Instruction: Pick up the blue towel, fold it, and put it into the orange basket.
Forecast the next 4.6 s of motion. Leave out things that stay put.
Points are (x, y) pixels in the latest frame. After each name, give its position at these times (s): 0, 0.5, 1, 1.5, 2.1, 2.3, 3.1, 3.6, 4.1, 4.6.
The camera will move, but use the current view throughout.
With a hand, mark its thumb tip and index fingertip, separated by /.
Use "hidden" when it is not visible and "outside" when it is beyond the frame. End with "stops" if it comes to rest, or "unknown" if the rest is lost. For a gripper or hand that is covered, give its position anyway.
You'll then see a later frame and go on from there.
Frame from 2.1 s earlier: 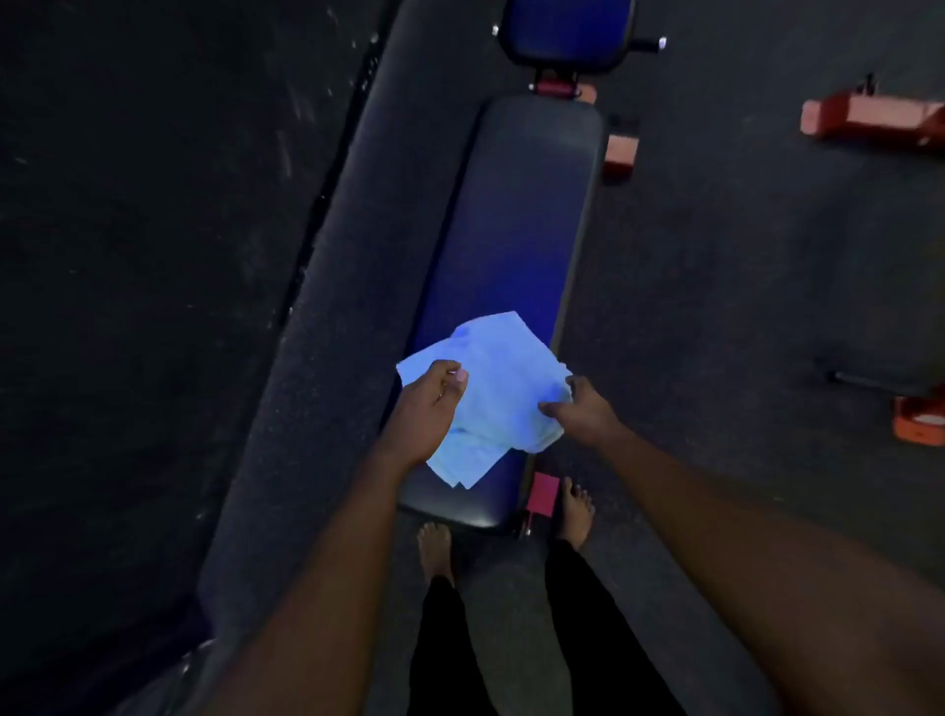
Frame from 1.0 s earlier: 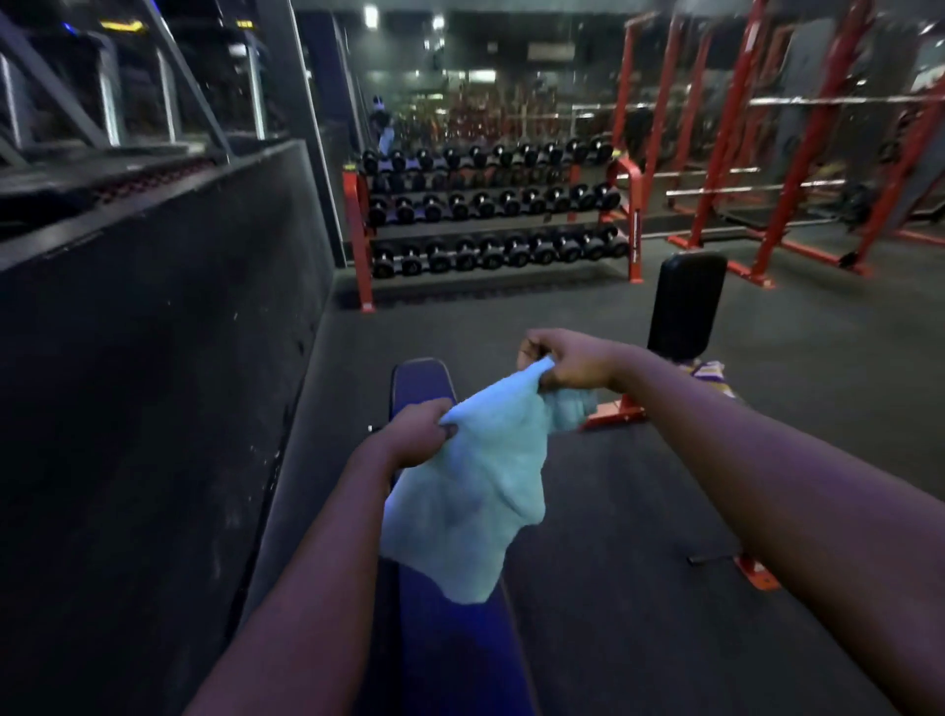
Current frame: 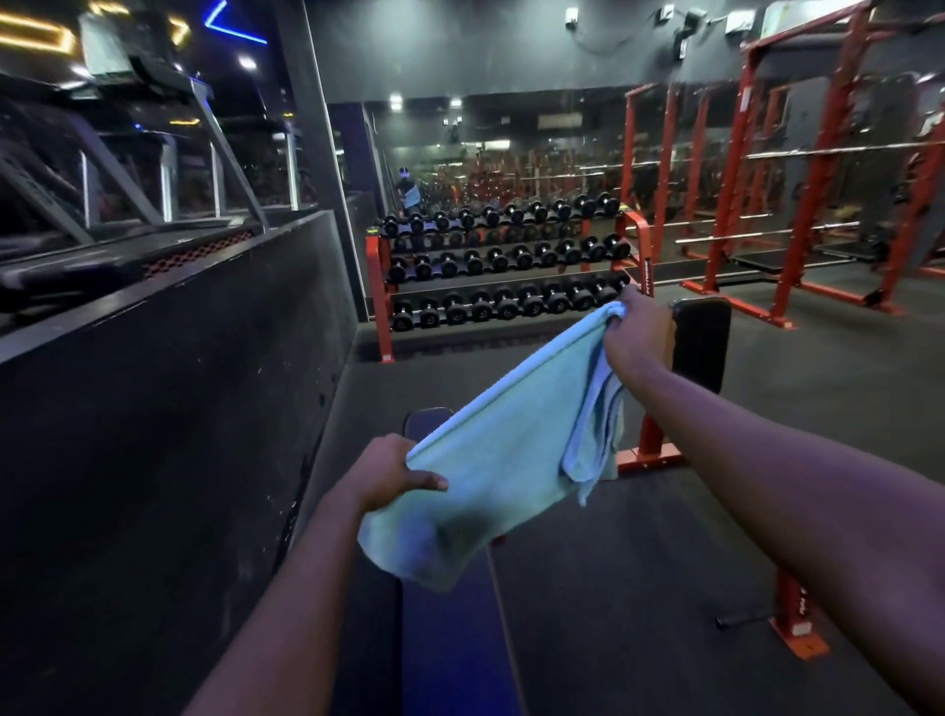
light blue towel: (502, 450) (488, 462) (470, 523) (479, 499) (529, 485) (607, 497) outside outside outside outside
left hand: (448, 483)/(418, 482) (360, 444)/(342, 448) (440, 424)/(416, 427) (432, 438)/(418, 390) (469, 430)/(467, 421) (564, 427)/(560, 413) outside outside outside outside
right hand: (626, 322)/(616, 316) (613, 386)/(633, 384) (470, 432)/(472, 424) (481, 429)/(466, 409) (596, 449)/(594, 439) (694, 452)/(690, 434) outside outside outside outside

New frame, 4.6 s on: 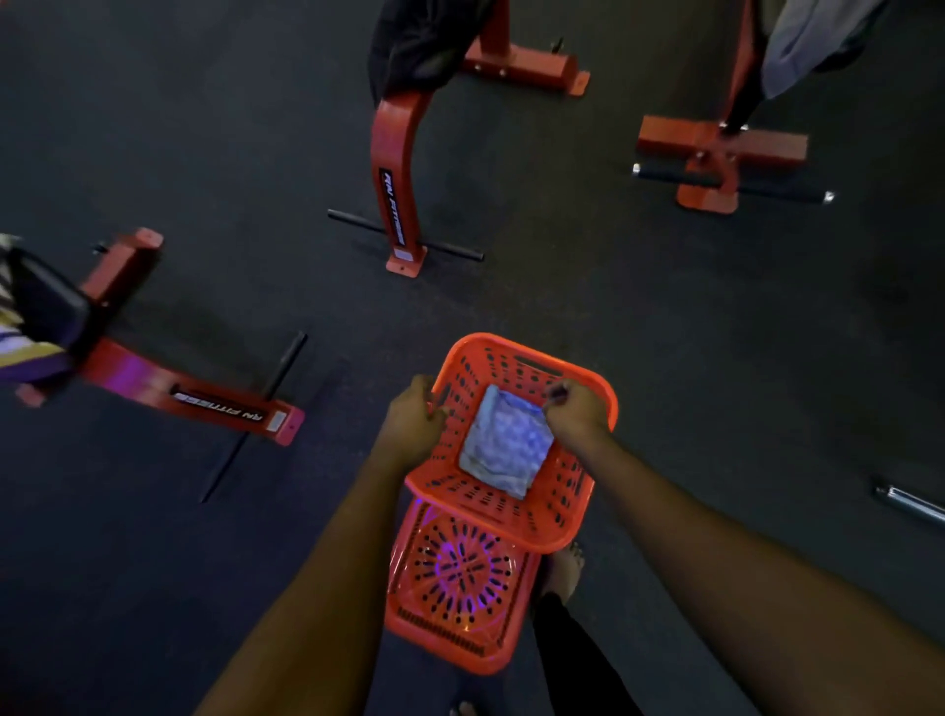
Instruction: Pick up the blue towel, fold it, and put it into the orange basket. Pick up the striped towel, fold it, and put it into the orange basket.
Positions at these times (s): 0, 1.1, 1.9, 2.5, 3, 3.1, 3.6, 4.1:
purple, yellow and white striped towel: (24, 345) (24, 345) (24, 345) (16, 308) outside outside outside outside
left hand: (442, 411)/(434, 388) outside outside outside outside outside outside outside
right hand: (552, 409)/(542, 399) outside outside outside outside outside outside unknown

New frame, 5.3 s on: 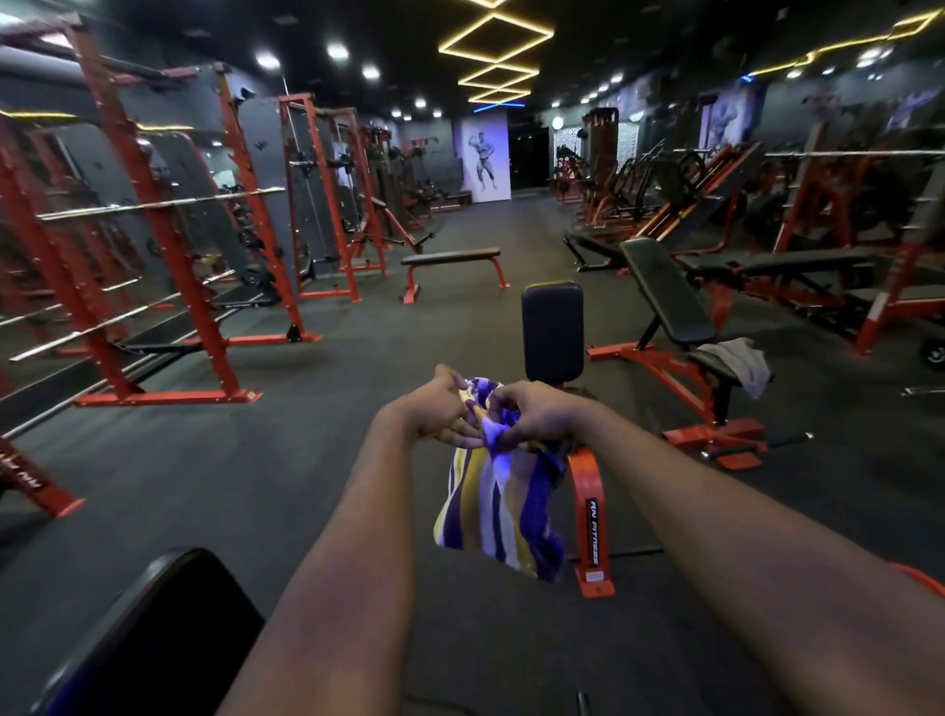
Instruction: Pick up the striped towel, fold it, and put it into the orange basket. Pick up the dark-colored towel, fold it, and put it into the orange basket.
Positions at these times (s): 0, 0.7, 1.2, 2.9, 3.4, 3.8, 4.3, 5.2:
purple, yellow and white striped towel: (499, 487) (657, 499) (844, 541) (850, 643) (850, 643) hidden hidden hidden
dark towel with white tag: (562, 424) (562, 424) (562, 424) (562, 424) (562, 424) (562, 424) (562, 424) (559, 382)
left hand: (464, 406)/(471, 403) (571, 442)/(573, 421) (777, 440)/(779, 435) (838, 451)/(839, 450) (641, 367)/(639, 366) (563, 363)/(560, 365) (573, 399)/(569, 402) (562, 336)/(559, 333)
right hand: (495, 450)/(498, 427) (730, 454)/(718, 433) outside (935, 530)/(929, 529) (705, 387)/(701, 380) (611, 372)/(608, 368) (600, 396)/(594, 396) (570, 336)/(579, 333)

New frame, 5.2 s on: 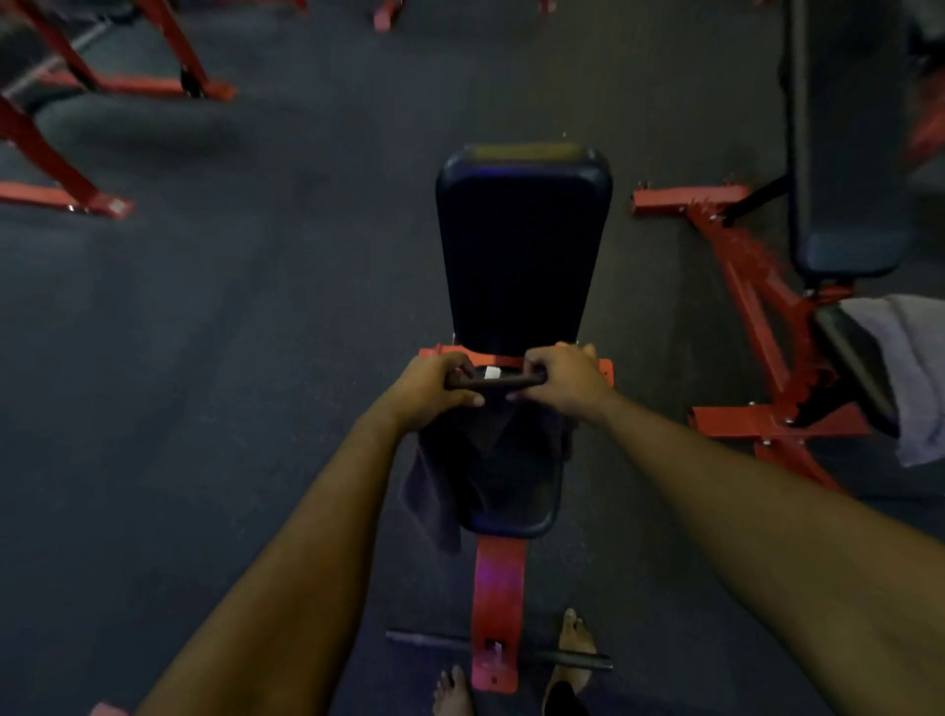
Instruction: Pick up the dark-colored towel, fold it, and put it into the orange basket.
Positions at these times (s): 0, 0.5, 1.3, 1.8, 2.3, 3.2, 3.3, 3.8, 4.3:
dark towel with white tag: (480, 443) (474, 355) (520, 368) (553, 393) (567, 391) (567, 435) (578, 437) (529, 333) (527, 348)
left hand: (479, 402)/(474, 383) (192, 218)/(241, 213) (89, 124)/(73, 130) (527, 257)/(525, 221) (581, 156)/(556, 174) (620, 167)/(577, 218) (634, 239)/(573, 223) outside (209, 106)/(253, 94)
right hand: (505, 398)/(535, 389) (722, 224)/(708, 219) outside (653, 213)/(653, 196) (655, 246)/(636, 228) (643, 166)/(673, 170) (648, 168)/(677, 172) (671, 413)/(683, 354) (812, 373)/(823, 302)

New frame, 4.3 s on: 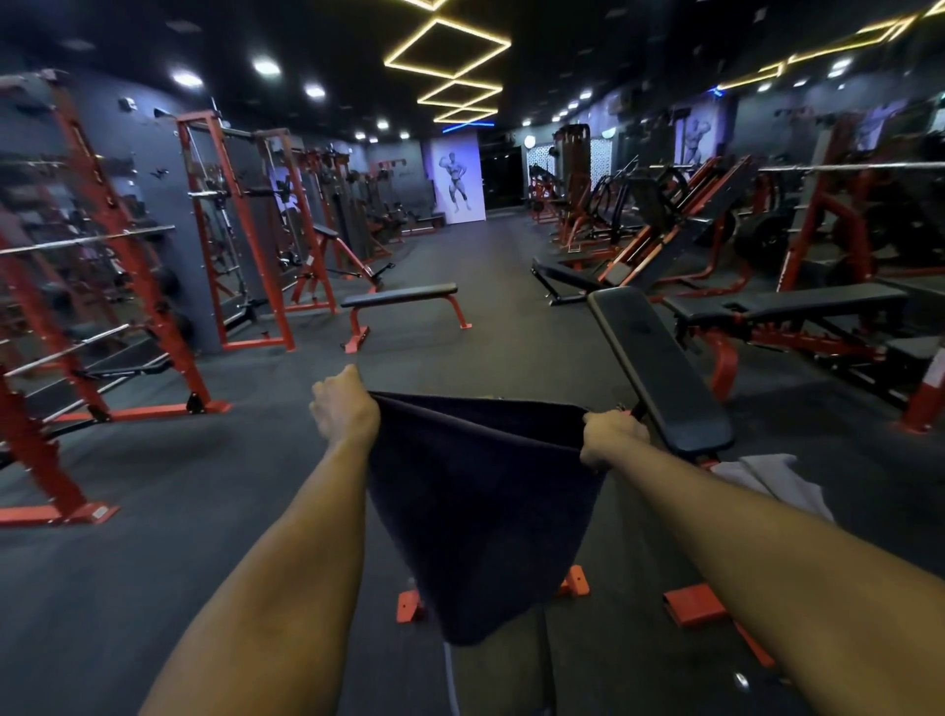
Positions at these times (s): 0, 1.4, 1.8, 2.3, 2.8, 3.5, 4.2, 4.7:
dark towel with white tag: (480, 502) (517, 553) (482, 508) (503, 506) (467, 477) (512, 432) (510, 503) (505, 449)
left hand: (345, 395)/(359, 390) (430, 404)/(429, 407) (447, 377)/(445, 349) (438, 396)/(421, 402) (447, 427)/(455, 415) (410, 459)/(410, 463) (458, 392)/(445, 403) (472, 391)/(470, 358)
right hand: (592, 459)/(592, 433) (502, 393)/(507, 385) (484, 404)/(479, 376) (546, 391)/(537, 374) (491, 364)/(495, 356) (630, 290)/(624, 280) (502, 395)/(511, 407) (514, 406)/(504, 397)

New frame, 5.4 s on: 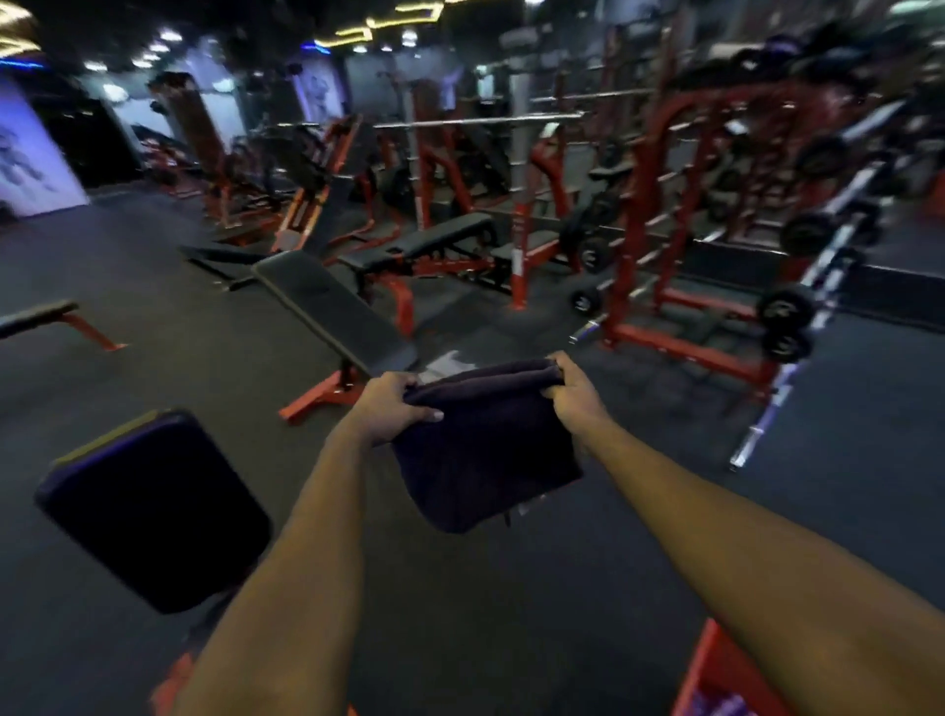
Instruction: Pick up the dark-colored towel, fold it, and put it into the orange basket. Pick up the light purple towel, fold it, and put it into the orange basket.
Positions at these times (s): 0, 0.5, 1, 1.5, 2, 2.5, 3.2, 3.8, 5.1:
dark towel with white tag: (484, 443) (777, 596) outside outside outside hidden hidden hidden hidden
light purple towel: (446, 366) (446, 366) (446, 366) (446, 366) (446, 366) (446, 366) (458, 370) (456, 330) (522, 273)
left hand: (442, 418)/(428, 408) (856, 556)/(831, 533) (857, 656)/(816, 617) (788, 544)/(772, 532) (543, 394)/(537, 391) (464, 343)/(462, 342) (460, 393)/(459, 394) (456, 301)/(460, 296) (464, 214)/(468, 215)
right hand: (549, 392)/(538, 380) outside outside (877, 597)/(868, 587) (620, 409)/(615, 408) (513, 347)/(512, 347) (478, 391)/(482, 389) (463, 318)/(459, 320) (574, 224)/(588, 220)

